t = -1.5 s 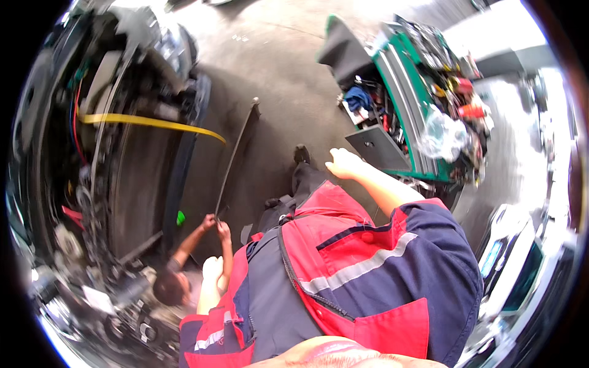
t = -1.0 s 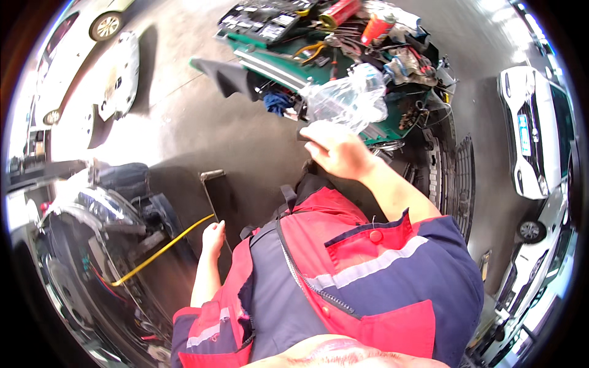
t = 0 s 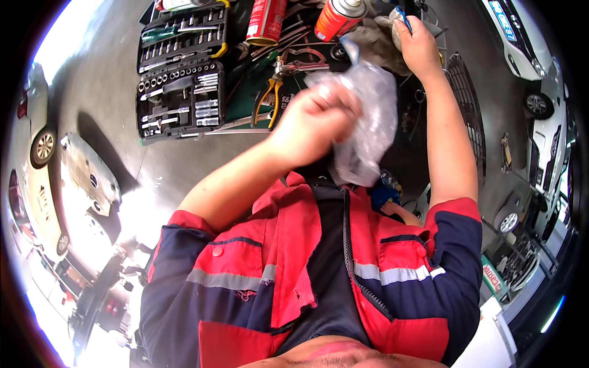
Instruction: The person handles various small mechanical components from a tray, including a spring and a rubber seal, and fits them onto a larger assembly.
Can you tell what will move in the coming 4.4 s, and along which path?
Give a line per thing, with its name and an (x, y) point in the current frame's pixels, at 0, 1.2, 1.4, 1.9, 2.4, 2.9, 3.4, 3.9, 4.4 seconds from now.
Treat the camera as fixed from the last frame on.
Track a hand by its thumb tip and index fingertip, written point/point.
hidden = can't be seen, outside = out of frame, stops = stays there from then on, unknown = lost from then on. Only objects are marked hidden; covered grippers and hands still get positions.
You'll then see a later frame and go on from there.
large clear plastic bag: (366, 120) (258, 37) (258, 37) (258, 37) (258, 37) (258, 37) hidden hidden hidden
brown work gloves with blue cuff: (382, 41) (336, 52) (367, 48) (383, 54) stops
small yellow and black plastic piece: hidden hidden hidden (431, 123) (436, 96) (447, 74) (445, 76) stops
silver hex bolt: hidden hidden hidden hidden hidden (447, 61) (447, 82) (429, 80) (436, 79)
dark bolt with silver hex head: hidden hidden hidden hidden hidden hidden (422, 44) (428, 76) (433, 74)
long dark flange bolt: hidden hidden hidden hidden hidden hidden hidden (430, 53) (444, 56)
left hand: (347, 127)/(356, 120) (320, 104)/(333, 92) (370, 110)/(385, 103) (422, 109)/(429, 111) (428, 83)/(432, 87) (431, 65)/(440, 66) (427, 70)/(438, 70) (434, 74)/(437, 80) (436, 73)/(442, 77)
right hand: (395, 23)/(403, 25) (353, 51)/(349, 40) (370, 81)/(368, 69) (461, 92)/(460, 85) (445, 52)/(444, 44) (461, 75)/(461, 63) (426, 48)/(425, 40) (445, 66)/(441, 56) (458, 75)/(458, 66)

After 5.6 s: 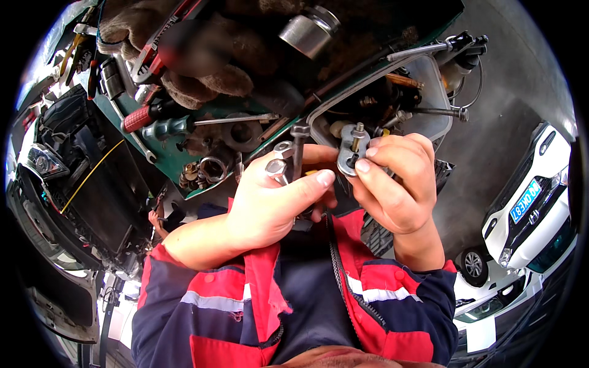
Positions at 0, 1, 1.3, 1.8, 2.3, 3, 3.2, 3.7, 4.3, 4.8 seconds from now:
small yellow and black plastic piece: (313, 192) (316, 173) (315, 186) (314, 191) (313, 197) (311, 200) (314, 201) (309, 201) (313, 202) (317, 190)
silver hex bolt: (277, 172) (275, 169) (273, 180) (273, 170) (269, 172) (266, 173) (269, 174) (266, 176) (269, 175) (267, 168)
dark bolt with silver hex head: (285, 155) (286, 160) (287, 174) (280, 157) (276, 157) (273, 160) (276, 161) (272, 162) (276, 162) (275, 155)
long dark flange bolt: (298, 155) (306, 146) (306, 160) (294, 145) (287, 156) (286, 161) (288, 161) (284, 162) (288, 161) (288, 153)
oval metal bracket with stud: (353, 150) (346, 154) (340, 163) (315, 188) (288, 190) (282, 191) (284, 192) (282, 192) (286, 192) (280, 188)
left hand: (325, 171)/(337, 154) (329, 180)/(331, 167) (329, 193)/(327, 180) (298, 179)/(315, 160) (296, 188)/(308, 179) (301, 193)/(305, 182) (303, 190)/(309, 181) (300, 188)/(306, 182) (304, 189)/(310, 182) (299, 179)/(331, 139)
right hand: (353, 169)/(360, 162) (342, 189)/(349, 174) (338, 199)/(351, 183) (327, 237)/(323, 223) (353, 125)/(346, 109) (377, 128)/(375, 100) (359, 131)/(353, 108) (365, 139)/(344, 116) (355, 131)/(340, 122) (356, 181)/(354, 166)

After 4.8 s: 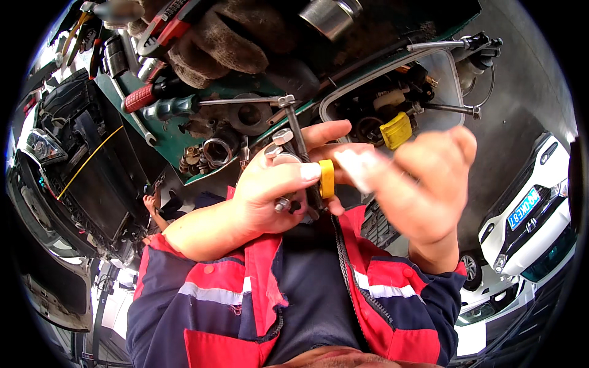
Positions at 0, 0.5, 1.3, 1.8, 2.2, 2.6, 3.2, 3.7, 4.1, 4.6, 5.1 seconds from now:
small yellow and black plastic piece: (326, 178) (306, 187) (304, 187) (304, 186) (304, 185) (305, 185) (308, 186) (324, 184) (342, 186) (331, 183) (322, 181)
silver hex bolt: (274, 153) (264, 166) (261, 166) (262, 166) (262, 164) (262, 163) (265, 165) (281, 170) (300, 165) (282, 166) (277, 161)
dark bolt with silver hex head: (283, 140) (273, 153) (269, 152) (270, 152) (270, 151) (270, 150) (273, 152) (289, 155) (306, 152) (287, 154) (286, 147)
long dark flange bolt: (298, 138) (285, 152) (281, 150) (282, 150) (282, 148) (282, 148) (285, 150) (301, 150) (323, 141) (302, 141) hidden
oval metal bracket with stud: (287, 175) (280, 185) (278, 183) (278, 183) (278, 181) (278, 181) (281, 183) (299, 187) (314, 187) (301, 185) (296, 181)
white plastic spacer: (354, 169) (319, 198) (316, 195) (316, 195) (316, 194) (317, 193) (320, 194) (338, 198) (355, 194) (338, 197) (334, 190)
long threaded bolt: (449, 109) (449, 109) (449, 109) (449, 109) (449, 109) (449, 109) (449, 109) (455, 116) (313, 155) (295, 146) (302, 143)
cream teardrop-shaped plastic piece: hidden hidden hidden hidden hidden hidden hidden (399, 113) (399, 113) (399, 113) (438, 140)
left hand: (309, 166)/(342, 126) (302, 190)/(313, 183) (295, 184)/(309, 177) (296, 183)/(309, 177) (297, 181)/(310, 174) (296, 180)/(312, 175) (301, 182)/(313, 175) (316, 196)/(339, 176) (323, 194)/(350, 169) (320, 190)/(326, 181) (307, 179)/(345, 146)
right hand: (368, 171)/(368, 155) (378, 134)/(366, 110) (412, 127)/(411, 107) (397, 135)/(392, 111) (373, 124)/(370, 103) (365, 119)/(358, 93) (365, 124)/(345, 105) (467, 124)/(478, 114) (352, 235)/(356, 227) (412, 136)/(419, 102) (450, 164)/(443, 119)

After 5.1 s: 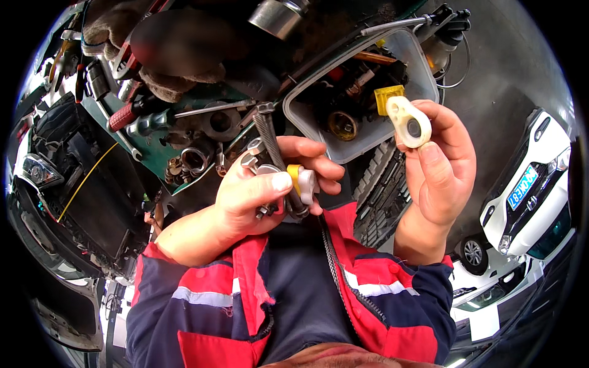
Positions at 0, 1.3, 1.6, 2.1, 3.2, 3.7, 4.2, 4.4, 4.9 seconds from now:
silver hex bolt: (248, 162) (246, 161) hidden hidden (236, 160) (244, 161) hidden hidden hidden
dark bolt with silver hex head: (256, 147) (256, 149) (247, 146) (240, 148) (242, 147) (248, 148) hidden hidden hidden
oval metal bracket with stud: (268, 179) (260, 179) (254, 177) (251, 178) (252, 176) (261, 177) (257, 173) (257, 178) (253, 171)
long threaded bolt: (271, 143) (266, 144) (255, 140) (247, 140) (251, 140) (258, 138) (249, 141) (250, 143) (246, 138)
cream teardrop-shaped plastic piece: (409, 122) (279, 185) (267, 181) (262, 182) (262, 181) (274, 182) hidden hidden hidden
square yellow plastic clip: (388, 98) (313, 174) (291, 186) (287, 188) (289, 185) (294, 182) (293, 203) (295, 204) (290, 198)
round black and brass cap: (342, 125) (342, 125) (342, 125) (373, 139) hidden hidden hidden hidden hidden
small metal fitting with pale sleeve: (361, 80) (361, 80) (361, 80) (361, 80) (361, 80) (361, 80) (359, 87) (356, 100) hidden
left hand: (275, 176)/(317, 141) (279, 196)/(311, 142) (264, 204)/(300, 151) (260, 210)/(295, 148) (265, 202)/(300, 145) (268, 222)/(305, 143) (259, 201)/(284, 177) (264, 202)/(287, 178) (263, 199)/(286, 171)
right hand: (425, 146)/(414, 101) (336, 201)/(328, 191) (375, 153)/(383, 130) (383, 134)/(383, 120) (396, 124)/(399, 108) (361, 182)/(369, 156) (386, 96)/(381, 78) (381, 107)/(381, 95) (455, 16)/outside

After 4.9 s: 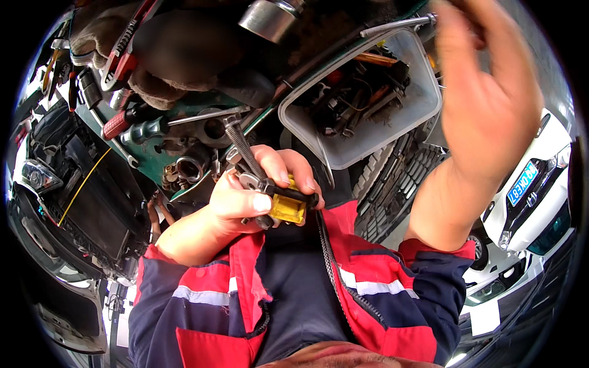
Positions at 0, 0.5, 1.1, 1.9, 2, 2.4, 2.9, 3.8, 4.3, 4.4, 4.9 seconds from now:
dark bolt with silver hex head: hidden hidden hidden (236, 165) (237, 162) (239, 161) (241, 157) stops
left hand: (261, 210)/(284, 182) (260, 211)/(283, 184) (259, 209)/(285, 185) (262, 213)/(285, 192) (265, 212)/(287, 192) (268, 211)/(288, 189) (269, 208)/(289, 185) (271, 201)/(292, 175) stops
right hand: (465, 21)/outside (370, 140)/(361, 116) (374, 94)/(385, 99) (396, 89)/(398, 90) (396, 89)/(397, 88) (401, 122)/(385, 102) (363, 141)/(356, 132) (357, 146)/(358, 139) (396, 146)/(399, 140) (390, 132)/(391, 122) (416, 142)/(415, 120)

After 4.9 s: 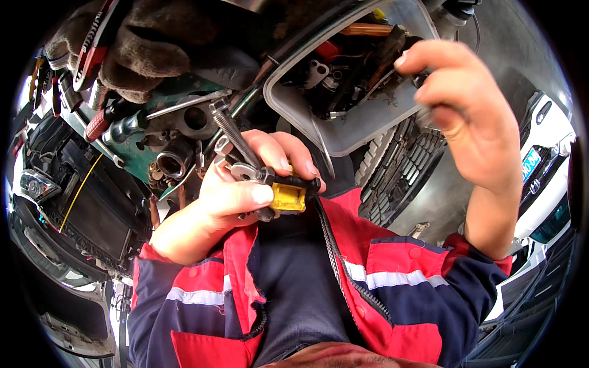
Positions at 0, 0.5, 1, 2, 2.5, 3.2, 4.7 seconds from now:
dark bolt with silver hex head: (224, 145) (231, 155) (222, 156) hidden hidden hidden hidden
oval metal bracket with stud: (244, 172) (257, 186) hidden hidden hidden hidden hidden
long threaded bolt: (233, 134) (242, 141) (234, 147) (236, 134) (240, 130) (244, 132) (240, 127)
square yellow plastic clip: (287, 197) (304, 194) (293, 212) (286, 201) (289, 196) (290, 198) (286, 195)
black rod-shaped part: (291, 180) (304, 175) hidden hidden hidden hidden hidden
long grey flange bolt: (423, 99) (347, 196) (263, 190) (270, 182) (271, 177) (273, 177) (277, 175)
grey threaded bolt: hidden (411, 89) (411, 89) (231, 165) (235, 163) (239, 164) (231, 161)
black rubber bushing: hidden (427, 59) (427, 59) (281, 229) (278, 224) (278, 224) (282, 220)
small clear parts packet: hidden hidden hidden hidden hidden (392, 63) (457, 107)
left hand: (258, 198)/(282, 168) (281, 229)/(297, 150) (272, 214)/(285, 172) (252, 196)/(280, 155) (267, 206)/(284, 150) (268, 209)/(285, 146) (265, 199)/(282, 146)
right hand: (426, 122)/(424, 97) (350, 184)/(355, 148) (411, 102)/(431, 72) (409, 52)/(417, 30) (366, 101)/(372, 78) (478, 160)/(464, 124) (464, 124)/(490, 69)

